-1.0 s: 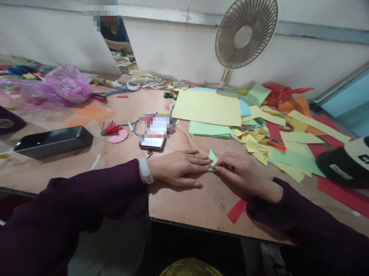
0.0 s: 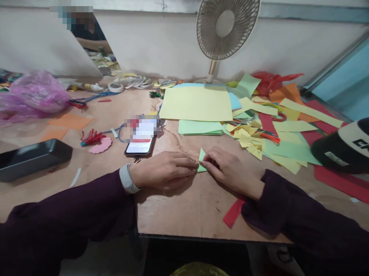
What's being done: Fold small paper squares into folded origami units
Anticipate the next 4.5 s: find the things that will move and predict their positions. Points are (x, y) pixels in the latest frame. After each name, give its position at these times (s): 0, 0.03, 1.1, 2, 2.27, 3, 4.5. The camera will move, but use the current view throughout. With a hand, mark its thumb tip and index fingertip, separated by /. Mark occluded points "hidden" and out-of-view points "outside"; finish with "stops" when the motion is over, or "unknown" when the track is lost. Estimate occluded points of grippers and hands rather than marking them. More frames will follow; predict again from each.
left hand: (190, 177)/(201, 176) (190, 177)/(202, 176) (196, 187)/(200, 178) (196, 189)/(201, 178) (196, 191)/(201, 177) (198, 186)/(204, 175) (195, 188)/(205, 177)
right hand: (203, 162)/(206, 165) (203, 162)/(206, 165) (204, 161)/(207, 163) (207, 171)/(217, 168) (209, 170)/(217, 167) (206, 171)/(216, 167) (216, 166)/(220, 167)

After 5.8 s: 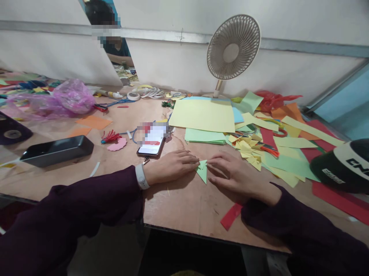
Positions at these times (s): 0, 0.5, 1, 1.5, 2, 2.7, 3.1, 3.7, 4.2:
left hand: (193, 171)/(201, 168) (194, 170)/(202, 167) (195, 175)/(199, 170) (194, 179)/(199, 168) (195, 175)/(200, 168) (195, 174)/(197, 174) (196, 175)/(196, 176) (196, 174)/(201, 175) (196, 173)/(201, 175)
right hand: (211, 176)/(206, 167) (210, 175)/(200, 173) (206, 174)/(201, 167) (204, 176)/(200, 169) (205, 172)/(200, 167) (207, 175)/(202, 174) stops

